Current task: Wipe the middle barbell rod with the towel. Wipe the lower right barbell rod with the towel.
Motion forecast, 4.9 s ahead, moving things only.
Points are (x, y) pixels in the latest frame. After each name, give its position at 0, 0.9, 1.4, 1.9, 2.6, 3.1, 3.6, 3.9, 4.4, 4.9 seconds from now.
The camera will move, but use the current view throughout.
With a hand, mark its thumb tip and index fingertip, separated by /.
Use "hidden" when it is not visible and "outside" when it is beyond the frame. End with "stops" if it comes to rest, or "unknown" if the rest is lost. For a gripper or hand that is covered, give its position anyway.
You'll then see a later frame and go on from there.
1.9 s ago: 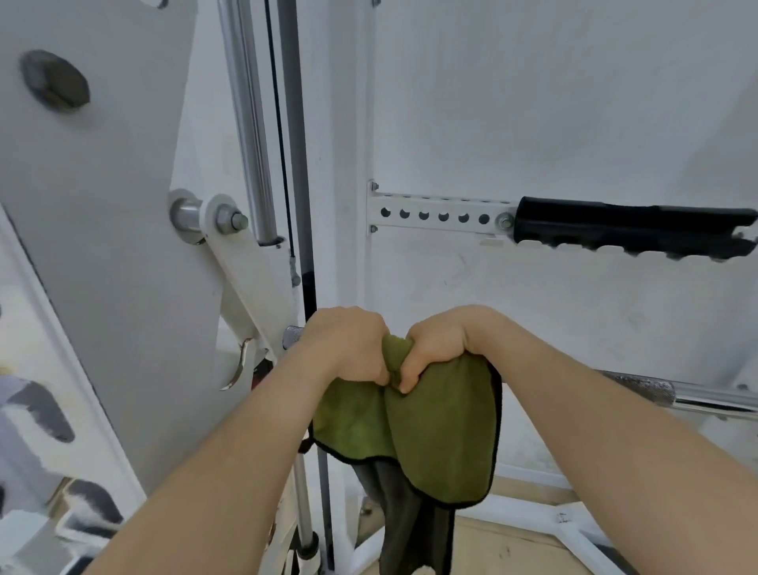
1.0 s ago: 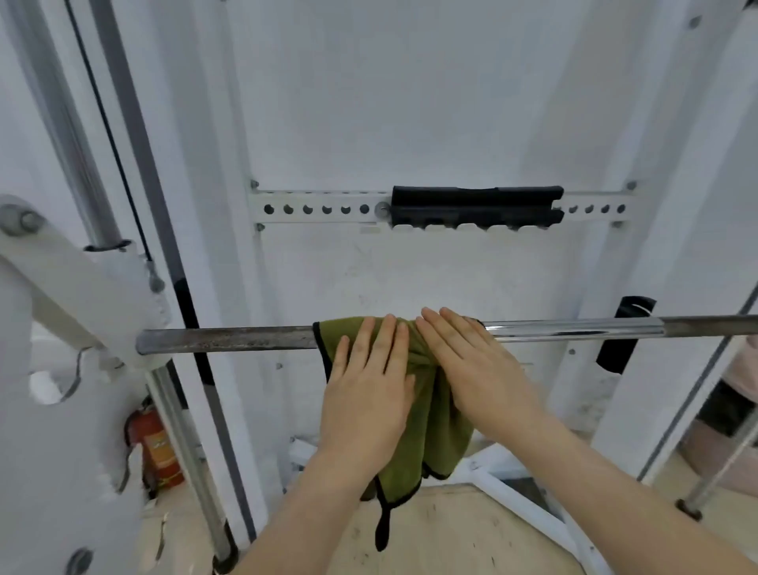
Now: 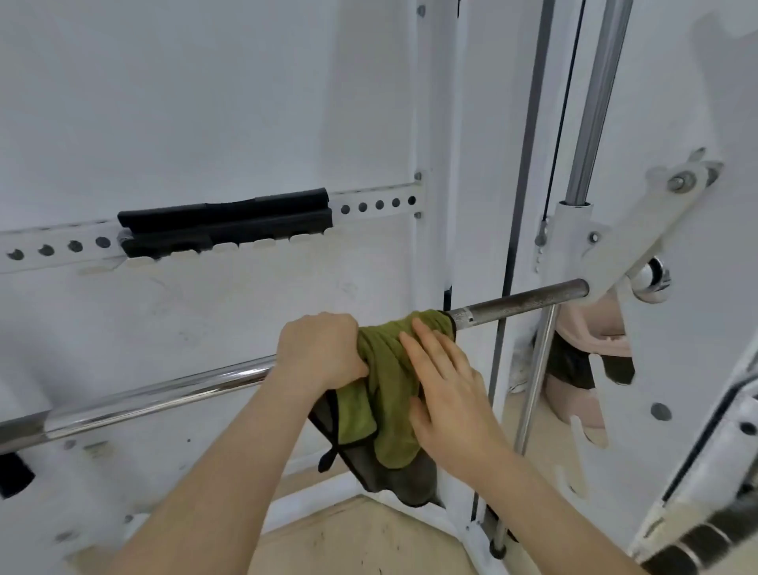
green towel with black trim: (385, 397) (584, 328) (591, 314) (604, 374) outside outside (753, 277) (712, 291) (688, 273) (689, 249)
left hand: (361, 357)/(342, 350) (544, 293)/(547, 289) (568, 317)/(567, 289) (621, 445)/(667, 417) outside outside outside (749, 318)/(728, 281) (755, 287)/(732, 245) (721, 276)/(695, 233)
right hand: (415, 395)/(401, 330) (579, 361)/(572, 343) (606, 313)/(577, 310) (623, 377)/(611, 366) outside outside (676, 221)/(652, 200) (665, 299)/(625, 249) (666, 245)/(681, 261) (690, 248)/(647, 259)

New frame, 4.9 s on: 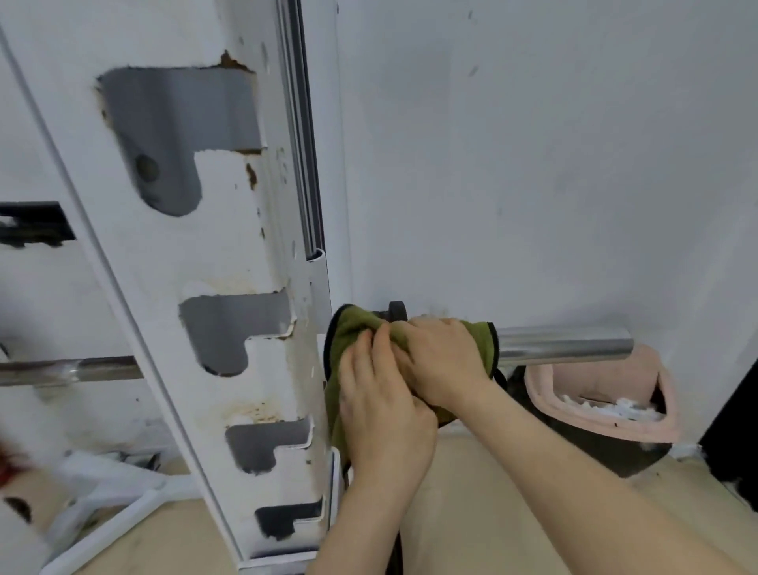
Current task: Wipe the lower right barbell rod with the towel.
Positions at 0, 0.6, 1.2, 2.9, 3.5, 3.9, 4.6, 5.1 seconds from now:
green towel with black trim: (397, 338) (459, 376) (476, 383) (484, 374) (640, 361) (474, 382) (527, 371) (578, 399)
left hand: (400, 386)/(383, 320) (395, 403)/(371, 333) (395, 397)/(370, 332) (420, 396)/(407, 332) (402, 370)/(422, 337) (403, 364)/(400, 334) (433, 373)/(442, 307) (428, 392)/(438, 321)
right hand: (384, 338)/(389, 337) (432, 312)/(449, 331) (437, 311)/(444, 322) (557, 357)/(541, 347) (593, 273)/(568, 279) (453, 315)/(457, 340) (487, 317)/(500, 336) (541, 316)/(548, 325)

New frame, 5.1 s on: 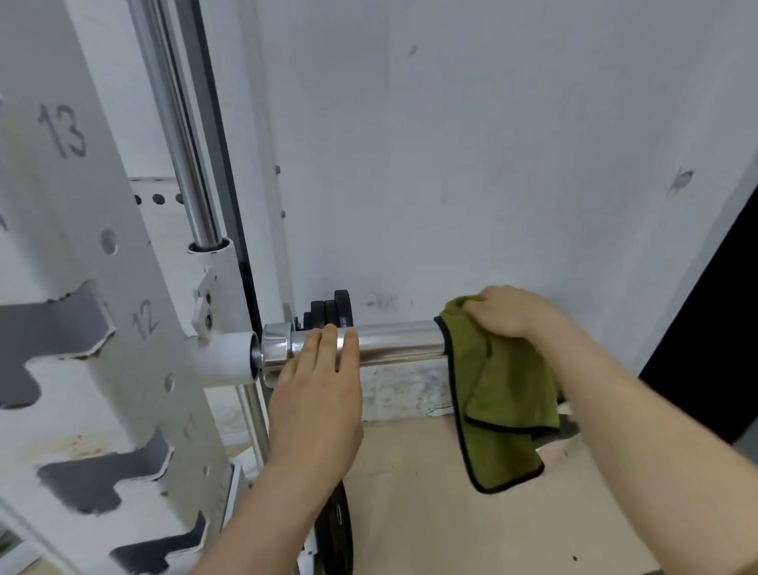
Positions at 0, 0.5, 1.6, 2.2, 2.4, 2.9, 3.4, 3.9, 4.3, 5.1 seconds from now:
green towel with black trim: (497, 382) (408, 374) (456, 367) (424, 364) (340, 412) (445, 380) (510, 350) (421, 372) (369, 547) hidden
left hand: (344, 386)/(354, 311) (322, 407)/(327, 328) (301, 374)/(322, 311) (302, 369)/(321, 306) (322, 360)/(333, 306) (311, 392)/(316, 314) (317, 393)/(321, 327) (330, 425)/(316, 379) (366, 514)/(303, 430) unknown
right hand: (464, 302)/(473, 310) (385, 298)/(399, 310) (469, 361)/(471, 356) (444, 341)/(430, 328) (394, 339)/(361, 327) (462, 380)/(469, 374) (427, 306)/(428, 328) (321, 397)/(302, 364) (341, 403)/(315, 428) unknown

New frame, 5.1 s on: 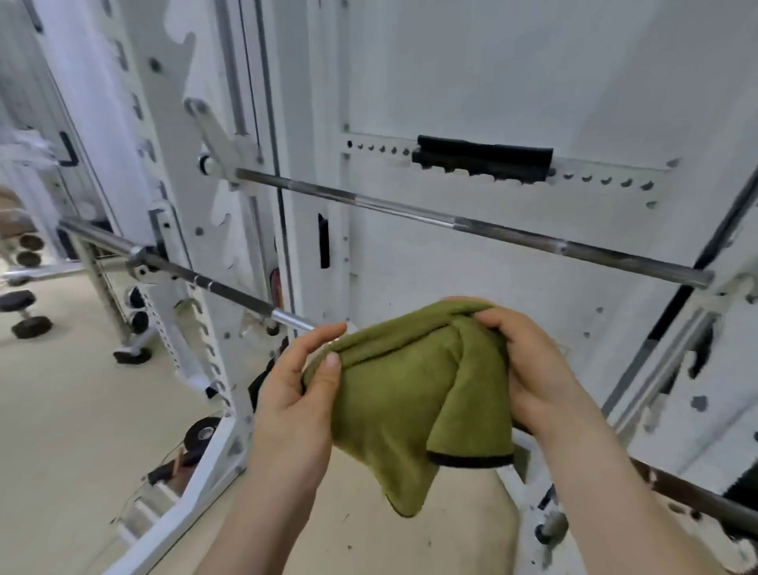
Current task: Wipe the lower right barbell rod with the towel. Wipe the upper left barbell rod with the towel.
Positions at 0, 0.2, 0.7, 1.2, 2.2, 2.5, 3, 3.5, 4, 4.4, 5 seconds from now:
green towel with black trim: (415, 391) (292, 388) (128, 377) (77, 268) (51, 183) (76, 170) (134, 175) (126, 179) (131, 169) (134, 178) (136, 180)
left hand: (340, 352)/(356, 328) (236, 358)/(254, 334) (149, 296)/(167, 284) (52, 259)/(44, 263) (40, 122)/(40, 116) (84, 118)/(92, 113) (136, 169)/(141, 156) (131, 153)/(142, 164) (135, 144)/(146, 145) (126, 147)/(135, 158) (138, 151)/(137, 161)
right hand: (466, 319)/(448, 311) (353, 317)/(328, 297) (161, 351)/(139, 339) (76, 224)/(65, 228) (55, 161)/(52, 146) (84, 152)/(77, 126) (131, 165)/(146, 138) (130, 162)/(142, 159) (132, 160)/(151, 141) (126, 142)/(139, 158) (133, 169)/(142, 156)

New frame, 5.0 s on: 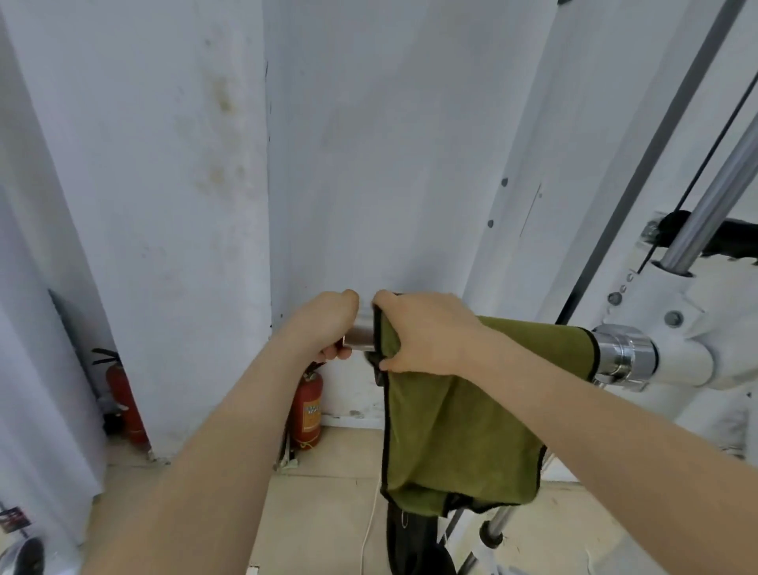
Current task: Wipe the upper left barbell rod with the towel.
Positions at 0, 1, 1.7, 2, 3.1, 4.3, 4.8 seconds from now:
green towel with black trim: (462, 409) (480, 425) (547, 444) (562, 426) (602, 411) (462, 407) (458, 361)
left hand: (346, 298)/(348, 325) (369, 318)/(379, 309) (440, 302)/(421, 329) (471, 305)/(440, 339) (487, 323)/(465, 335) (388, 342)/(395, 347) (422, 349)/(404, 293)
right hand: (379, 361)/(384, 315) (425, 354)/(426, 322) (536, 366)/(533, 327) (541, 365)/(557, 339) (590, 386)/(565, 375) (520, 303)/(544, 347) (495, 285)/(507, 315)

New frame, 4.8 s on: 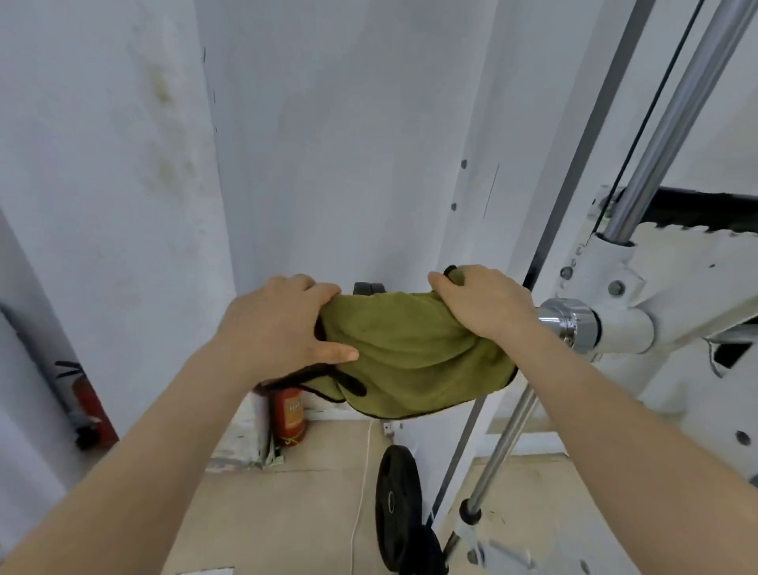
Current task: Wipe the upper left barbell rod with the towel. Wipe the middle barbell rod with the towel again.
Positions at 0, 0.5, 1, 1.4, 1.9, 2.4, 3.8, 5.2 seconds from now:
green towel with black trim: (403, 350) (410, 350) (562, 346) (525, 362) (631, 433) outside outside outside
left hand: (361, 341)/(344, 286) (389, 353)/(356, 312) (521, 337)/(528, 324) (503, 283)/(530, 271) (602, 396)/(600, 409) (715, 472)/(749, 484) outside outside/(738, 317)
right hand: (436, 270)/(452, 299) (569, 300)/(556, 287) (561, 378)/(587, 336) (537, 368)/(544, 351) (629, 411)/(606, 400) outside/(740, 443) outside outside

